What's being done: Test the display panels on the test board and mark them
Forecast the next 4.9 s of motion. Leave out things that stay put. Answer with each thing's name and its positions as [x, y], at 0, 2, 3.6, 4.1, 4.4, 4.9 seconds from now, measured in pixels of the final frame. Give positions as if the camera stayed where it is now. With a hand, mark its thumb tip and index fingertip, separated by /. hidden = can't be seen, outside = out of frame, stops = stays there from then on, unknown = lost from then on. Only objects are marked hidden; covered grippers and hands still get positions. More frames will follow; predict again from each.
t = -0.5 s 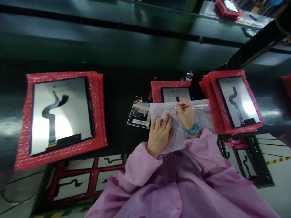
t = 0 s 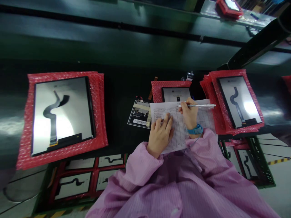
white paper record sheet: [180, 124] [219, 208] hidden hidden hidden [229, 120]
white marker pen: [198, 106] [221, 154] hidden hidden hidden [221, 138]
right hand: [181, 102]/[185, 108] [215, 155]/[204, 135] unknown

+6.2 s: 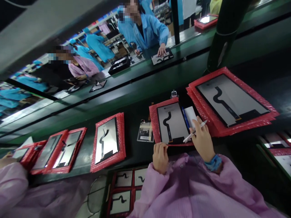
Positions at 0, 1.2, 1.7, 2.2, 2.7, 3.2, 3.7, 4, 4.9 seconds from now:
white marker pen: [195, 131] [177, 107] [180, 104] hidden hidden hidden hidden [195, 107] [195, 107]
left hand: [165, 146]/[168, 148] [153, 136]/[144, 130] [149, 137]/[140, 131] [163, 128]/[164, 123] [155, 127]/[156, 122] [147, 120]/[143, 114] [141, 109]/[141, 107] [142, 109]/[145, 111] [155, 122]/[154, 127]
right hand: [192, 128]/[191, 121] [172, 105]/[173, 105] [181, 102]/[175, 99] [184, 96]/[179, 90] [187, 98]/[186, 85] [169, 108]/[167, 106] [166, 123]/[164, 110] [166, 123]/[163, 112] [158, 122]/[159, 126]

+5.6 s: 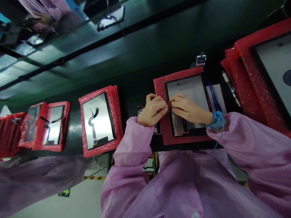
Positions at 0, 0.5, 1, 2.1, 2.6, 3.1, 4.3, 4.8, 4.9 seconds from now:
left hand: [167, 107]/[164, 114] [170, 108]/[168, 113] [149, 109]/[151, 106] [164, 128]/[163, 120] unknown
right hand: [171, 109]/[170, 114] [172, 111]/[171, 114] [169, 108]/[169, 108] [147, 132]/[126, 113] unknown

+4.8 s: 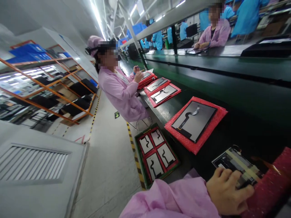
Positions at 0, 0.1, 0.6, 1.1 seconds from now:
left hand: [247, 198]/[251, 187] [246, 197]/[251, 187] [236, 190]/[249, 187] [237, 189]/[246, 185]

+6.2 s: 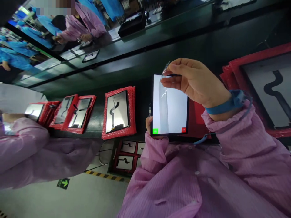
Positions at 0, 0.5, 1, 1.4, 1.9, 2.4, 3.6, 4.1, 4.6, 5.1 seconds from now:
display panel with flex cable: hidden [170, 105] [170, 105] [173, 104] [175, 103] hidden [193, 103] [193, 103] [194, 106] [190, 108]
clear protective film: [164, 100] [194, 108] [195, 108] [197, 108] [195, 110] hidden hidden hidden hidden hidden
right hand: [168, 64]/[170, 70] [186, 86]/[185, 76] unknown

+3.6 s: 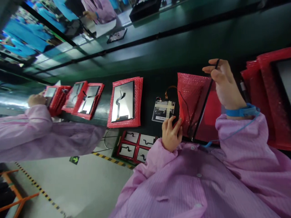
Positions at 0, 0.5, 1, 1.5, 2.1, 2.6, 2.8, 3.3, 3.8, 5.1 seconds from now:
display panel with flex cable: [205, 102] [205, 102] [205, 105] [201, 107] [223, 109] [199, 108] stops
left hand: [179, 126]/[181, 119] [180, 125]/[179, 118] [177, 125]/[176, 117] [176, 125]/[176, 116] [178, 126]/[181, 116] [180, 126]/[181, 119] [172, 109]/[175, 108] [175, 101]/[175, 104] [176, 101]/[176, 106] [194, 131]/[186, 112]
right hand: [209, 73]/[209, 63] [209, 73]/[209, 64] [213, 75]/[214, 60] [209, 74]/[210, 60] [239, 90]/[241, 78] [213, 93]/[212, 88] [186, 96]/[185, 99] [182, 104]/[181, 107] [179, 104]/[180, 108] [217, 79]/[217, 82]

